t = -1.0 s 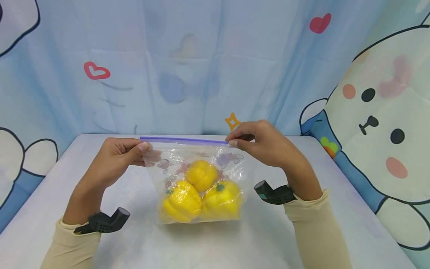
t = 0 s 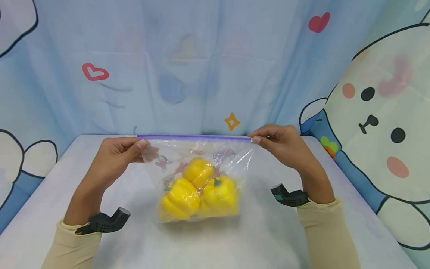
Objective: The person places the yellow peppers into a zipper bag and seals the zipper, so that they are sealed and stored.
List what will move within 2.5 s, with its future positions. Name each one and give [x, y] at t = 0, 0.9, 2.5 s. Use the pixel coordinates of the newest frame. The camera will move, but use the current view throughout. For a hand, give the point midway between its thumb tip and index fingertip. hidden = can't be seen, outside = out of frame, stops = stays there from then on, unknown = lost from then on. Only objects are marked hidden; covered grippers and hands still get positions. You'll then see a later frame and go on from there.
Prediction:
clear zipper bag of yellow peppers: [198, 179] [197, 174] [196, 170]
left hand: [163, 146] [174, 139] [181, 146]
right hand: [263, 139] [257, 134] [244, 136]

